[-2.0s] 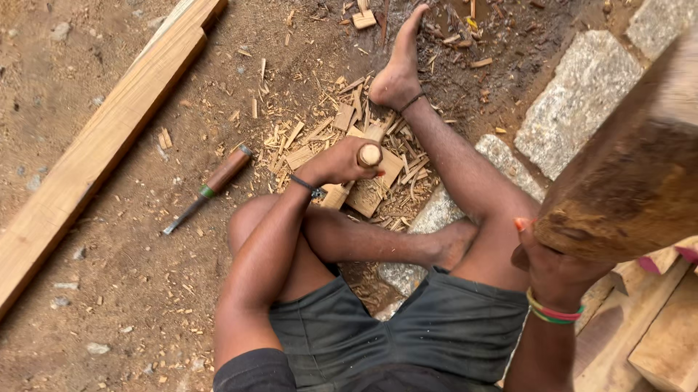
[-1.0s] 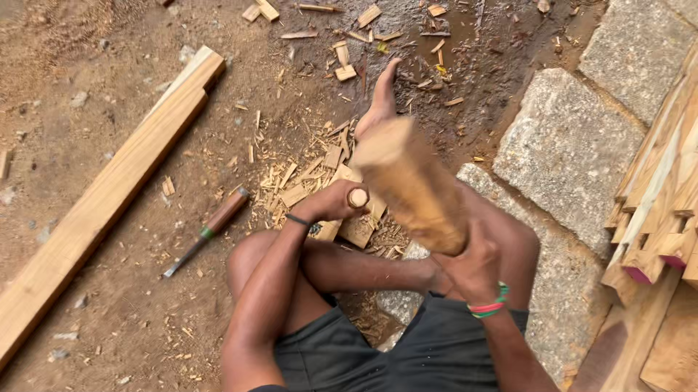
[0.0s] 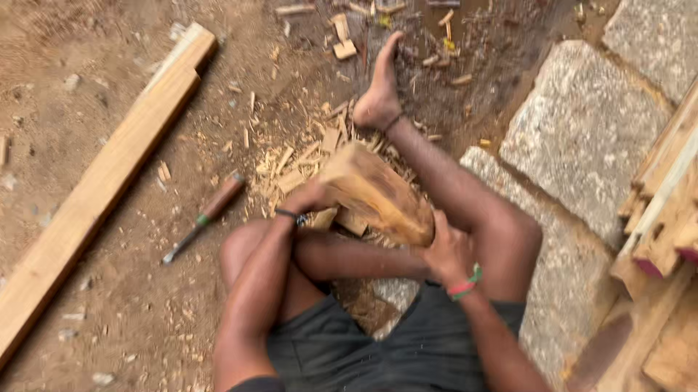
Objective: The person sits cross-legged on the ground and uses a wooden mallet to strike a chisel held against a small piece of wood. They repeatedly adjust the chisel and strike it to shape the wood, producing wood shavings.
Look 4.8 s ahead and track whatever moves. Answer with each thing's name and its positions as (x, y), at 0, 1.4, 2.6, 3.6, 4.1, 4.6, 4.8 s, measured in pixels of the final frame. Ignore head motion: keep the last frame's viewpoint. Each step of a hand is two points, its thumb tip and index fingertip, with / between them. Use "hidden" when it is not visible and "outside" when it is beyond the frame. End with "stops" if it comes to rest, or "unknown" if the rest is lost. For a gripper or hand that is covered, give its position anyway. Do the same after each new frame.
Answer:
wooden mallet: (382, 200) (406, 181) stops
left hand: (348, 203)/(345, 194) (382, 196)/(372, 194) (367, 213)/(367, 199) (385, 208)/(380, 198) (369, 217)/(370, 202) (364, 223)/(370, 209) (375, 214)/(373, 200)
right hand: (413, 252)/(431, 219) (424, 204)/(434, 193) (322, 182)/(347, 190) (399, 139)/(390, 118) (319, 173)/(344, 182) (320, 186)/(345, 196) (345, 166)/(344, 170)

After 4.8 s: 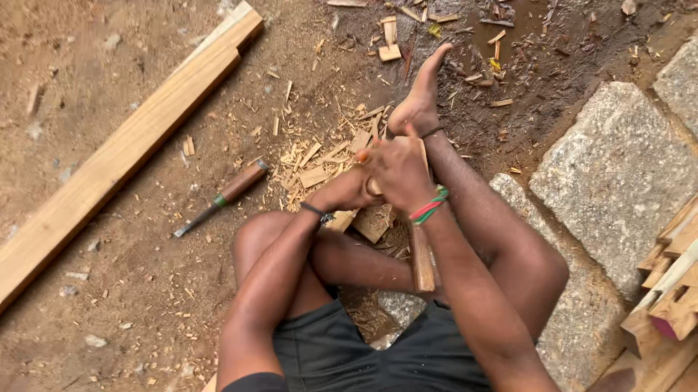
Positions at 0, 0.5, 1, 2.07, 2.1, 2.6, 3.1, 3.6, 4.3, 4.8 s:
wooden mallet: (420, 242) (420, 242) (420, 242) (420, 242) (420, 242) (415, 178) (419, 178) (413, 178) (426, 223) (422, 217)
chisel with pale-topped round wooden handle: (374, 186) (389, 192) (383, 189) (351, 174) (351, 169) (353, 153) (354, 143) (285, 142) (309, 154) (343, 158)
left hand: (381, 201)/(381, 186) (390, 206)/(395, 188) (383, 202)/(391, 185) (365, 191)/(360, 180) (362, 186)/(357, 176) (366, 167)/(359, 141) (360, 157)/(358, 129) (316, 138)/(296, 126) (322, 146)/(315, 136) (367, 159)/(362, 154)
right hand: (360, 157)/(357, 156) (376, 162)/(369, 146) (451, 135)/(410, 116) (366, 160)/(365, 150) (384, 155)/(374, 144) (421, 215)/(425, 205) (415, 217)/(418, 218) (403, 201)/(407, 204) (419, 260)/(421, 261) (417, 241)/(412, 252)

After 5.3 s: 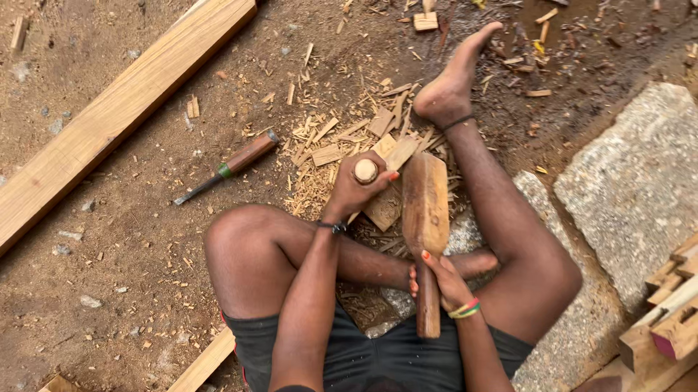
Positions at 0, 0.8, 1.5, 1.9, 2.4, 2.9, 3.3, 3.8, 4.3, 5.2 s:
wooden mallet: (426, 220) (423, 220) (429, 222) (570, 203) (594, 184) (420, 212) (535, 217) (607, 251) (536, 220) (429, 198)
chisel with pale-topped round wooden handle: (365, 171) (383, 177) (383, 173) (387, 171) (392, 173) (391, 177) (390, 179) (386, 183) (375, 168) (367, 167)
left hand: (395, 175)/(386, 174) (410, 184)/(401, 183) (410, 181)/(399, 178) (413, 179)/(401, 177) (415, 182)/(401, 179) (409, 186)/(400, 165) (410, 189)/(399, 185) (408, 191)/(393, 189) (399, 172)/(387, 170) (392, 168)/(384, 171)
right hand: (425, 252)/(418, 260) (420, 254)/(415, 254) (423, 262)/(429, 246) (487, 262)/(508, 231) (489, 239)/(537, 228) (468, 220)/(506, 171) (476, 228)/(540, 190) (508, 221)/(600, 201) (487, 235)/(530, 203) (429, 244)/(432, 245)

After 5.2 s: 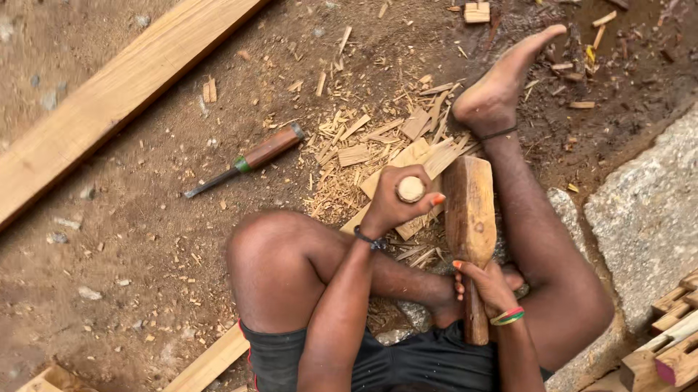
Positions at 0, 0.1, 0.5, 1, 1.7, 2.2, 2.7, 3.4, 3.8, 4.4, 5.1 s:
wooden mallet: (471, 226) (472, 227) (471, 231) (476, 229) (572, 193) (619, 221) (608, 227) (577, 233) (615, 233) (587, 229) (530, 190)
chisel with pale-topped round wooden handle: (410, 189) (413, 190) (396, 186) (414, 196) (424, 184) (436, 198) (407, 181) (381, 178) (405, 187) (415, 192) (421, 192)
left hand: (440, 195)/(428, 196) (442, 197)/(430, 198) (425, 189)/(416, 190) (442, 203)/(428, 202) (452, 190)/(440, 192) (455, 208)/(450, 190) (435, 191)/(422, 194) (410, 179)/(403, 180) (432, 194)/(422, 197) (441, 198)/(426, 197) (445, 202)/(433, 192)
right hand: (455, 264)/(458, 264) (458, 265)/(459, 268) (457, 265)/(461, 265) (460, 261)/(463, 263) (537, 264)/(611, 238) (584, 310)/outside (529, 271)/(603, 264) (526, 265)/(623, 268) (523, 259)/(567, 257) (517, 262)/(581, 251) (538, 270)/(657, 228)

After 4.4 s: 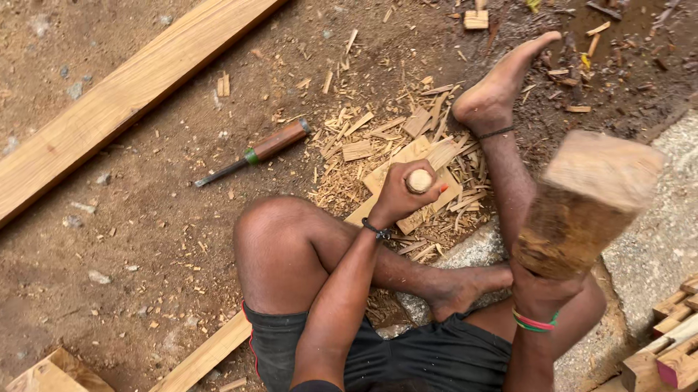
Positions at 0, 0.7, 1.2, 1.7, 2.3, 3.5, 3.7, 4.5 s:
wooden mallet: (578, 212) (522, 165) (536, 166) (499, 196) (458, 203) (469, 217) stops
chisel with pale-topped round wooden handle: (419, 181) (424, 183) (415, 179) (403, 173) (466, 227) (426, 190) (417, 188) (418, 171)
left hand: (443, 186)/(429, 185) (446, 193)/(436, 184) (442, 189)/(428, 184) (423, 182)/(414, 173) (488, 227)/(473, 213) (449, 201)/(435, 193) (448, 197)/(430, 194) (446, 179)/(433, 181)
right hand: (513, 245)/(573, 234) (530, 241)/(632, 193) (537, 252)/(642, 209) (526, 264)/(597, 223) (448, 261)/(451, 246) (455, 242)/(455, 245) (454, 246)/(456, 245) (450, 244)/(453, 242)

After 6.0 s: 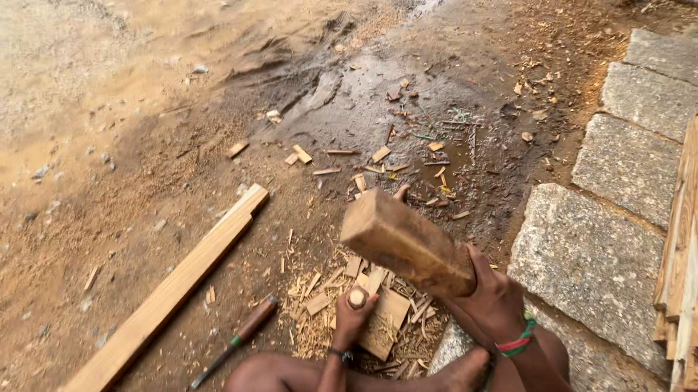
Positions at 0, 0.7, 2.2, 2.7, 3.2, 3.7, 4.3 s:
wooden mallet: (412, 246) (382, 275) (428, 322) (420, 324) stops
chisel with pale-topped round wooden handle: (357, 297) hidden (335, 276) (348, 285) (352, 295) (346, 296) (364, 309)
left hand: (376, 294)/(368, 300) (378, 289)/(372, 289) (353, 266)/(343, 269) (364, 277)/(358, 281) (368, 289)/(363, 293) (365, 290)/(359, 295) (386, 316)/(377, 307)
right hand: (439, 286)/(470, 239) (421, 294)/(433, 257) (431, 357)/(436, 361) (422, 354)/(428, 361) (418, 355)/(424, 357) (418, 356)/(426, 360) (418, 350)/(424, 354)

